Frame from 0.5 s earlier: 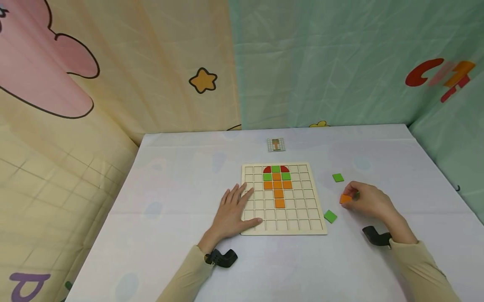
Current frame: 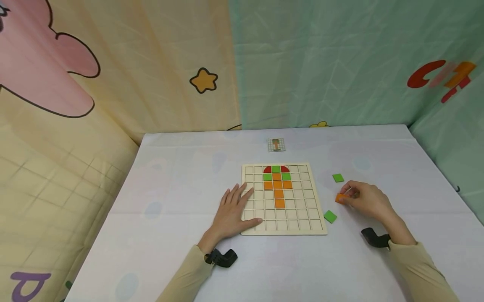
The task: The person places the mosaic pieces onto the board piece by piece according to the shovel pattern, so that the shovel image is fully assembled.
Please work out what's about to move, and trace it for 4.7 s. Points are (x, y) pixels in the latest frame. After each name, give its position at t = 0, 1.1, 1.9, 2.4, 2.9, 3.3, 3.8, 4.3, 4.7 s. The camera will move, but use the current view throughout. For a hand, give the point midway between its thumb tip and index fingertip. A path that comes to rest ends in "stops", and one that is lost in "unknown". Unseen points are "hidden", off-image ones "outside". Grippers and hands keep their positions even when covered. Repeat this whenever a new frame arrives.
orange square tile: (340, 198) (292, 207) (281, 214) stops
green square tile: (338, 178) (338, 178) (338, 178) (338, 178) (338, 178) (338, 177) (338, 177) (336, 180) (331, 185)
right hand: (339, 198) (294, 208) (281, 213) (281, 215) (286, 209) (317, 185) (334, 176) (336, 182) (332, 188)

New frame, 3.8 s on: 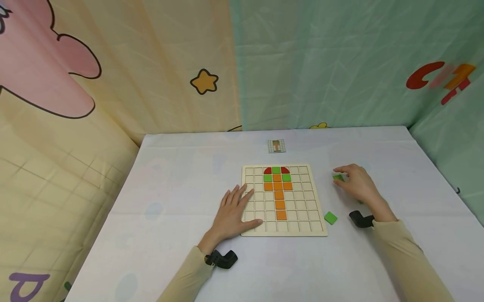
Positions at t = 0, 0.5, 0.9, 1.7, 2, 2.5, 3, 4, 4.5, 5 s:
green square tile: (338, 178) (336, 181) (331, 186) (309, 195) (292, 207) (273, 222) (271, 226) stops
right hand: (334, 178) (336, 183) (332, 189) (312, 198) (295, 208) (276, 222) (273, 226) (284, 217) (322, 210) (330, 219)

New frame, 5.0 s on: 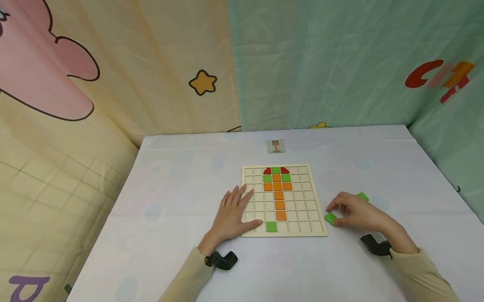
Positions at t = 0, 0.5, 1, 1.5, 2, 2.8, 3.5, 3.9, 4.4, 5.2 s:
green square tile: (331, 218) (332, 217) (331, 211) (310, 216) (287, 227) (282, 227) stops
right hand: (330, 219) (333, 219) (332, 213) (311, 216) (287, 228) (283, 225) (283, 227) (285, 231) (309, 216) (360, 200)

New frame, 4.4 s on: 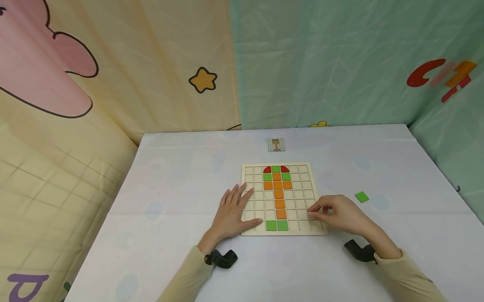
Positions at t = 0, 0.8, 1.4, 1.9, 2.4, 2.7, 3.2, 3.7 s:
green square tile: (362, 196) (362, 197) (360, 199) (330, 206) (300, 220) (295, 222) (294, 225) (294, 226)
right hand: (310, 216) (360, 199) (360, 203) (333, 208) (303, 221) (297, 223) stops

